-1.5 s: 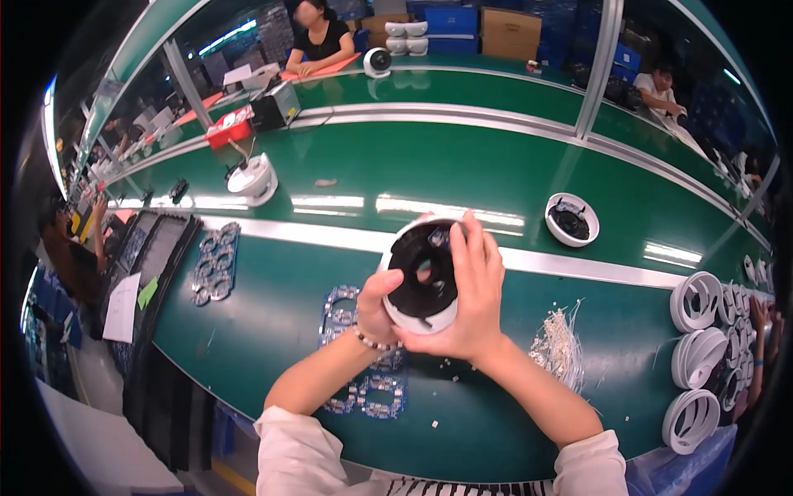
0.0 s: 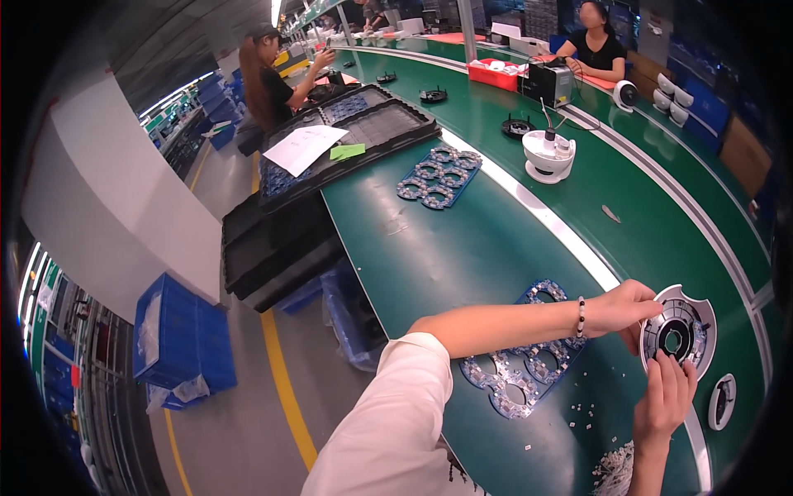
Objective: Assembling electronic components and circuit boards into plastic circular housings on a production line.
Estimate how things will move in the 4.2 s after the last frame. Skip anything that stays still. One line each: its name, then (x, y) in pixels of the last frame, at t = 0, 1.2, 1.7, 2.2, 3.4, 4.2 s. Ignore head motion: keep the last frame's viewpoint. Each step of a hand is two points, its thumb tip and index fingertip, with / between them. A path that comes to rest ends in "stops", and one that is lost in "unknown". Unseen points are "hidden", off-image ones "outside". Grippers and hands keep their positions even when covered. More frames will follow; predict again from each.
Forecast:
white housing with black circuit plate: (678, 335) (685, 361) (695, 383) (680, 371) (657, 360) (657, 336)
left hand: (659, 307)/(661, 320) (640, 367)/(666, 321) (628, 381)/(668, 350) (656, 339)/(670, 319) (661, 308)/(653, 316) (634, 276)/(644, 302)
right hand: (656, 372)/(657, 361) (712, 324)/(691, 346) (711, 368)/(697, 363) (687, 334)/(688, 343) (673, 320)/(672, 327) (691, 342)/(656, 349)

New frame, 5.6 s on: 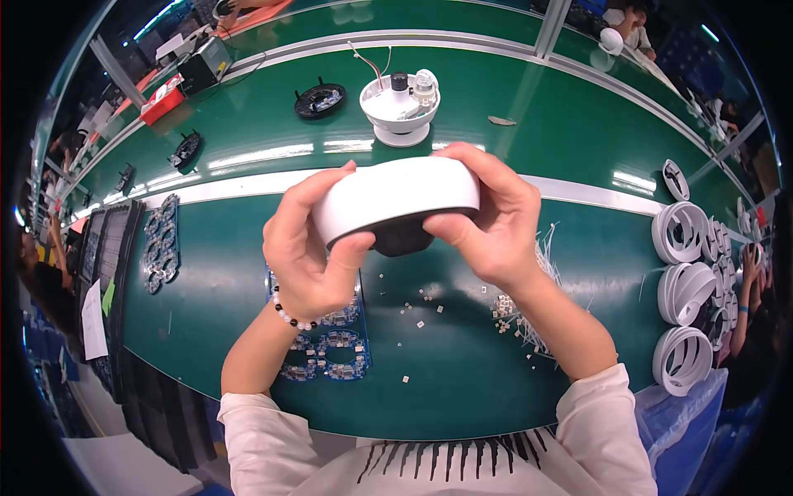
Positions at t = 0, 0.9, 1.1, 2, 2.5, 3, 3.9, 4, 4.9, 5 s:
white housing with black circuit plate: (396, 203) (559, 144) (559, 147) (649, 171) stops
black round plate with circuit board: (320, 100) (320, 100) (344, 91) (326, 127) hidden hidden (418, 173) (418, 178) (369, 223) (373, 229)
white plastic ring housing: (683, 360) (683, 360) (683, 360) (680, 359) (710, 335) (608, 275) (459, 182) (450, 181) (406, 218) (411, 216)
left hand: (372, 236)/(336, 168) (366, 159)/(350, 117) (346, 109)/(328, 91) (278, 134)/(286, 118) unknown
right hand: (416, 231)/(436, 154) (568, 163)/(564, 151) (562, 179)/(560, 158) (699, 335)/(713, 340) (704, 312)/(712, 309) (586, 304)/(611, 253) (447, 254)/(515, 144) (435, 256)/(508, 141) (402, 299)/(452, 147) (409, 299)/(445, 141)

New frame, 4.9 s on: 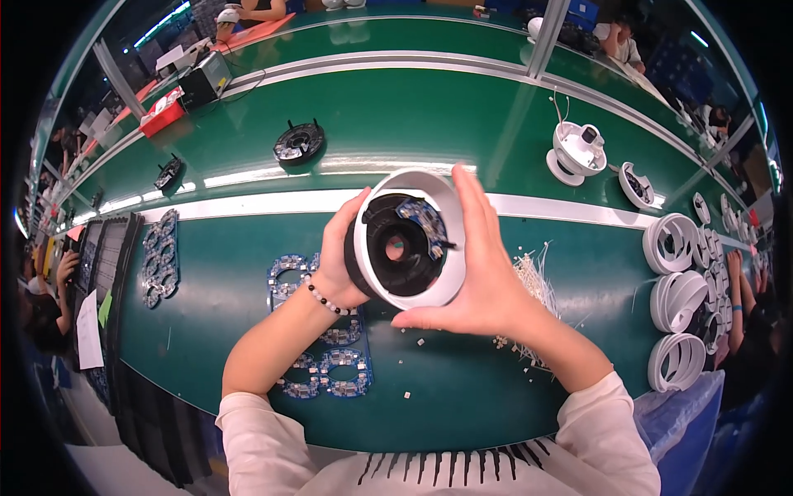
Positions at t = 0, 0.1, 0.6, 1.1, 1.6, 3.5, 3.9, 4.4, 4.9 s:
black round plate with circuit board: (395, 246) (401, 251) (394, 241) (383, 228) (404, 219) (696, 252) (640, 191) (614, 168) (614, 168)
white plastic ring housing: (410, 239) (417, 237) (395, 244) (389, 225) (425, 216) (677, 244) (632, 189) (615, 168) (615, 168)
black round plate with circuit board: (299, 144) (299, 144) (299, 144) (299, 144) (299, 144) (299, 144) (299, 144) (479, 136) (470, 143)
white plastic ring housing: (678, 362) (678, 362) (678, 362) (678, 362) (678, 362) (678, 362) (680, 362) (709, 338) (590, 277)
left hand: (364, 189)/(412, 197) (368, 192)/(414, 201) (352, 186)/(413, 193) (319, 207)/(387, 188) (324, 175)/(378, 175) (533, 156)/(522, 182) (521, 133)/(498, 161) (436, 128)/(424, 103) (427, 138)/(429, 139)
right hand: (408, 317)/(456, 173) (415, 316)/(450, 167) (391, 316)/(431, 183) (363, 297)/(432, 174) (387, 300)/(401, 211) (633, 220)/(643, 216) (684, 335)/(688, 354) (694, 347)/(697, 345) (596, 317)/(592, 311)

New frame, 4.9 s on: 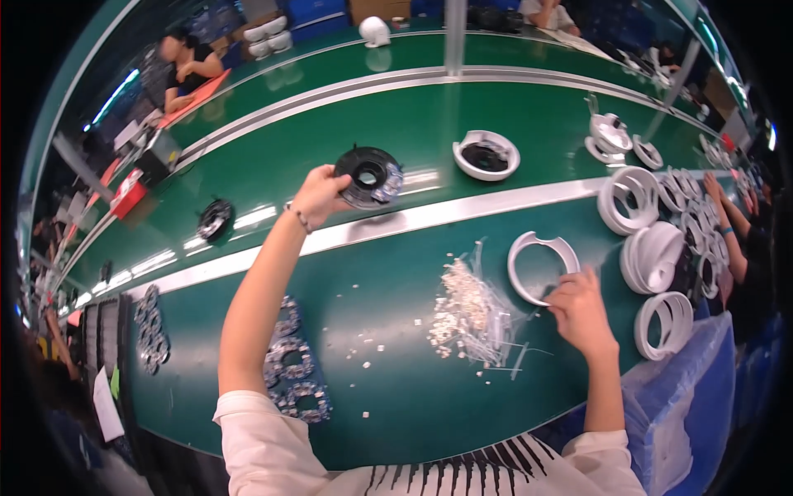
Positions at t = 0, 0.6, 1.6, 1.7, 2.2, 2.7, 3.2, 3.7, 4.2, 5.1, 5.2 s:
black round plate with circuit board: (368, 177) (382, 181) (373, 249) (359, 243) (341, 246) (348, 247) (342, 261) (309, 256) (317, 265) (320, 269) (336, 269)
white plastic ring housing: (544, 268) (570, 261) (300, 265) (290, 255) (293, 254) (271, 269) (272, 280) (240, 275) (259, 285) (298, 270) (321, 268)
left hand: (350, 175)/(354, 174) (318, 217)/(310, 200) (287, 231)/(332, 215) (269, 224)/(317, 204) (265, 236)/(302, 205) (269, 248)/(290, 204) (272, 262)/(320, 228) (256, 281)/(295, 220) (246, 229)/(322, 216) (282, 245)/(331, 230) (302, 245)/(341, 245)
right hand: (560, 307)/(554, 302) (566, 279)/(582, 216) (342, 314)/(342, 187) (333, 309)/(333, 175) (326, 311)/(338, 185) (314, 322)/(319, 209) (325, 326)/(318, 203) (287, 319)/(317, 197) (315, 326)/(313, 207) (355, 310)/(327, 283) (371, 303)/(352, 293)

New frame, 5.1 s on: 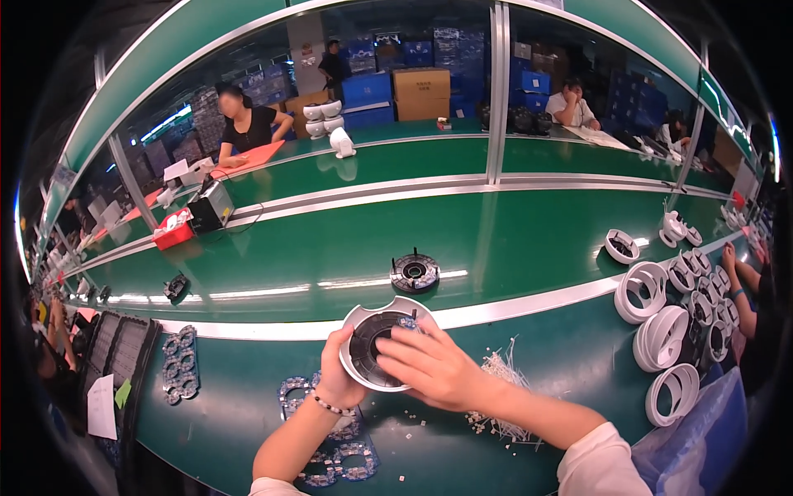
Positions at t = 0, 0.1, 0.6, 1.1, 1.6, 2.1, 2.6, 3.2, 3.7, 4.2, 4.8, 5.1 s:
black round plate with circuit board: (384, 347) (397, 349) (424, 308) (374, 271) (484, 264) stops
white plastic ring housing: (387, 345) (399, 345) (428, 306) (375, 272) (485, 264) stops
black round plate with circuit board: (414, 272) (414, 272) (414, 272) (414, 272) (470, 266) (487, 264) (366, 306) (336, 331) (351, 336) (394, 321) (402, 309) (403, 320)
white plastic ring housing: (672, 394) (672, 394) (672, 394) (678, 393) (675, 392) (672, 393) (698, 372) (565, 341) (568, 343) (565, 342) (572, 336) (443, 319)
left hand: (345, 324)/(385, 317) (360, 326)/(392, 331) (374, 291)/(394, 297) (331, 263)/(335, 276) (445, 246)/(432, 222) (461, 255)/(455, 243) (327, 302)/(319, 280) (302, 328)/(299, 310) (317, 332)/(314, 310) (353, 314)/(348, 284) (372, 303)/(367, 276) (399, 330)/(388, 299)
right hand: (405, 384)/(387, 359) (419, 379)/(405, 370) (479, 366)/(473, 316) (646, 367)/(663, 355) (661, 370)/(678, 361) (657, 381)/(661, 384) (691, 387)/(692, 390) (556, 372)/(559, 370) (557, 373)/(564, 369) (545, 365)/(582, 324) (554, 362)/(600, 299) (433, 369)/(488, 260)

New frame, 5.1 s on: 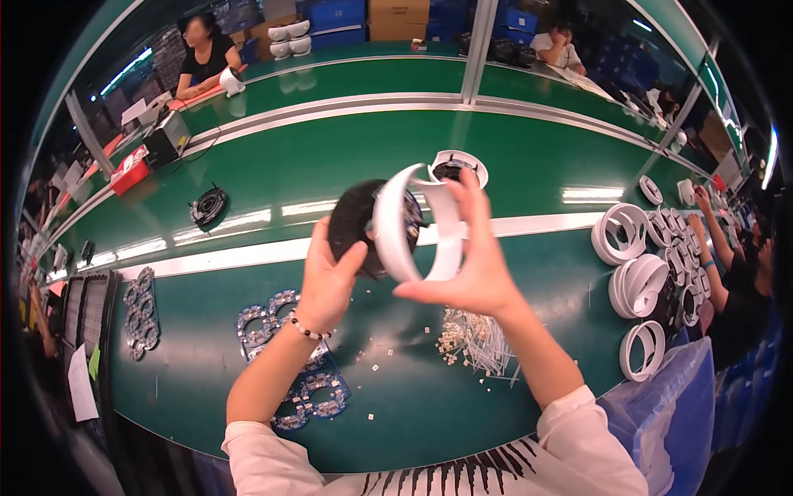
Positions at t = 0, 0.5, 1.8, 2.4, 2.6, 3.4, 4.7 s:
black round plate with circuit board: (372, 229) (374, 260) (362, 269) (376, 278) (373, 275) (428, 253) (431, 177)
white plastic ring housing: (419, 229) (388, 264) (361, 275) (376, 281) (373, 279) (435, 249) (431, 177)
left hand: (366, 246)/(353, 211) (331, 223)/(377, 220) (331, 228)/(376, 215) (349, 246)/(385, 234) (343, 245)/(379, 234) (373, 229)/(396, 256) (397, 161)/(379, 168)
right hand: (404, 291)/(470, 169) (371, 320)/(417, 200) (380, 326)/(394, 207) (384, 328)/(392, 213) (374, 324)/(394, 213) (436, 309)/(416, 299) (639, 333)/(651, 333)

